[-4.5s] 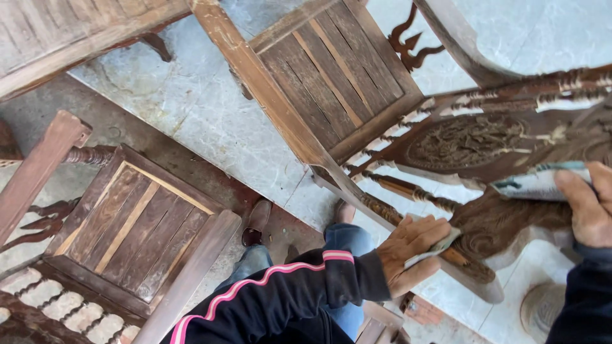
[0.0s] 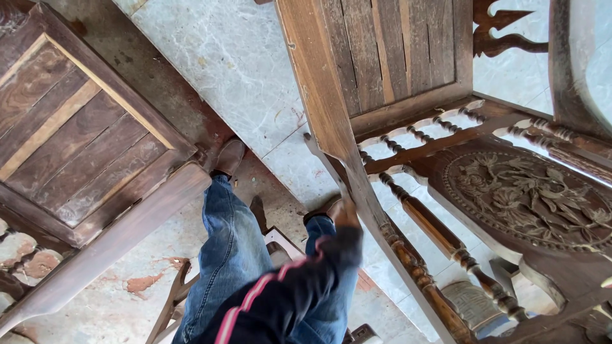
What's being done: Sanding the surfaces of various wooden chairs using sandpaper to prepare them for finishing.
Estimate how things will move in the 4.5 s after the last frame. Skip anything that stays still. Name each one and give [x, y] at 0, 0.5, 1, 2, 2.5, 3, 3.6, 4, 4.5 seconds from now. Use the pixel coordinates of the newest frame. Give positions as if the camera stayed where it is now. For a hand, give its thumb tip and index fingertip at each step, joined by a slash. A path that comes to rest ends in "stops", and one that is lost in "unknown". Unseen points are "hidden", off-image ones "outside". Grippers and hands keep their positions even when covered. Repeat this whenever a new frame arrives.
folded grey sandpaper with dark green edge: [344, 193] [367, 207] outside outside outside outside outside outside outside
folded pale grey sandpaper: hidden hidden outside [536, 226] [490, 204] [478, 199] [546, 263] [482, 229] [555, 245]
left hand: [348, 203]/[348, 199] [381, 218]/[374, 207] outside outside outside outside outside outside outside

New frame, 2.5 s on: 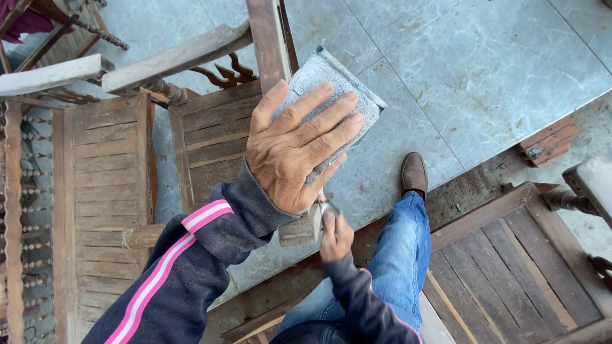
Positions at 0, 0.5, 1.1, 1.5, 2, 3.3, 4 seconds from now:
folded grey sandpaper with dark green edge: [332, 105] [329, 114] [356, 125] [351, 140] [54, 293] outside outside
folded pale grey sandpaper: [323, 212] [321, 212] [334, 261] [319, 245] [289, 266] outside outside
left hand: [339, 157]/[357, 120] [337, 166]/[354, 130] [364, 184]/[383, 147] [355, 186]/[377, 154] outside/[39, 291] outside outside
right hand: [329, 220]/[323, 215] [322, 218]/[318, 214] [330, 258]/[324, 239] [317, 248]/[310, 241] [300, 290]/[293, 274] outside unknown

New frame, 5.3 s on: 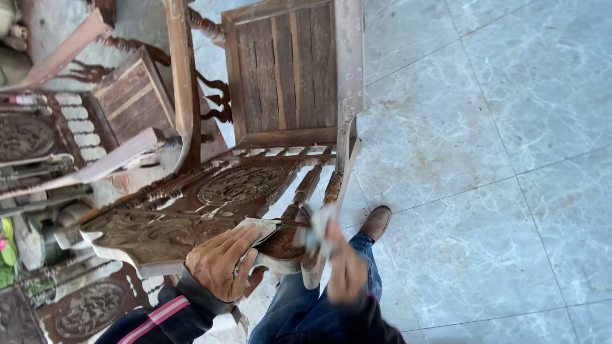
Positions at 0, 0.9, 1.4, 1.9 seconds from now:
folded grey sandpaper with dark green edge: [256, 232] [244, 235] [240, 250] [241, 279]
folded pale grey sandpaper: [320, 232] [342, 180] [327, 226] [326, 261]
left hand: [253, 254]/[255, 231] [247, 259]/[243, 234] [248, 263]/[240, 244] [244, 286]/[237, 272]
right hand: [338, 249]/[334, 229] [344, 199]/[340, 196] [333, 248]/[330, 236] [327, 273]/[328, 273]

